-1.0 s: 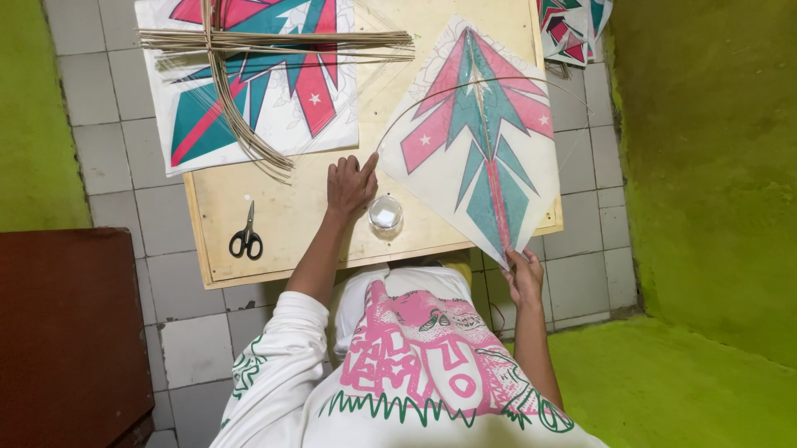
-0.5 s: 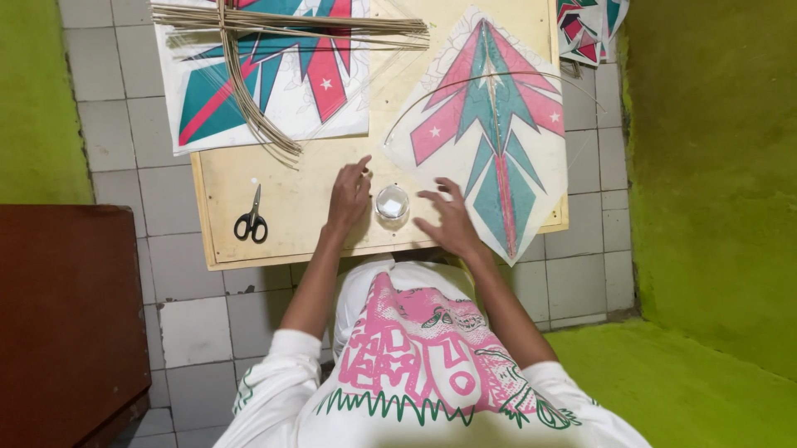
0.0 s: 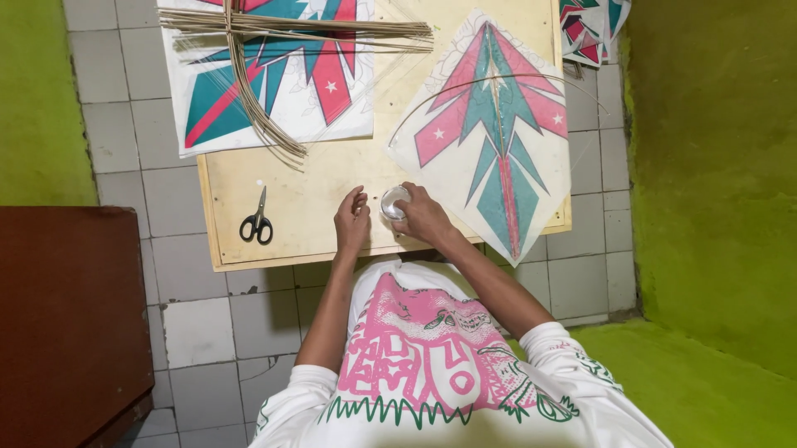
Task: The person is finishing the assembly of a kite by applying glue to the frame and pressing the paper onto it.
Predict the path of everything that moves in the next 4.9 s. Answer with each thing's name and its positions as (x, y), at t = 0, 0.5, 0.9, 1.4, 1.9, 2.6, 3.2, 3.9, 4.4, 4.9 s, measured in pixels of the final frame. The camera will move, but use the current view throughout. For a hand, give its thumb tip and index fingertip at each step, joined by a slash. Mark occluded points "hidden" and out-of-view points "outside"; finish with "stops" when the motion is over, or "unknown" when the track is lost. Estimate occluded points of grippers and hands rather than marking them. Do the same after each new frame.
left hand: (366, 210)/(362, 188) (364, 207)/(362, 187) (364, 176)/(368, 159) (380, 167)/(383, 145) (383, 164)/(386, 141) (387, 166)/(391, 143) stops
right hand: (395, 225)/(397, 207) (399, 225)/(399, 212) (401, 224)/(404, 212) (404, 225)/(402, 211) (401, 230)/(406, 206) (409, 155)/(401, 134) (404, 159)/(395, 140) (405, 159)/(396, 142) (407, 158)/(398, 139) (415, 142)/(405, 124)

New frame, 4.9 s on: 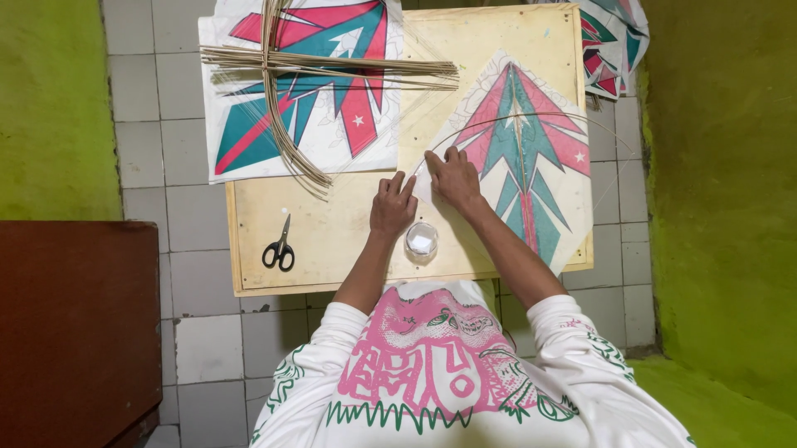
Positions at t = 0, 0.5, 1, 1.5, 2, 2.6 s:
right hand: (437, 174)/(428, 155) (434, 183)/(421, 162) (434, 192)/(416, 175) (438, 176)/(426, 161) (436, 205)/(423, 197) (424, 256)/(423, 240)

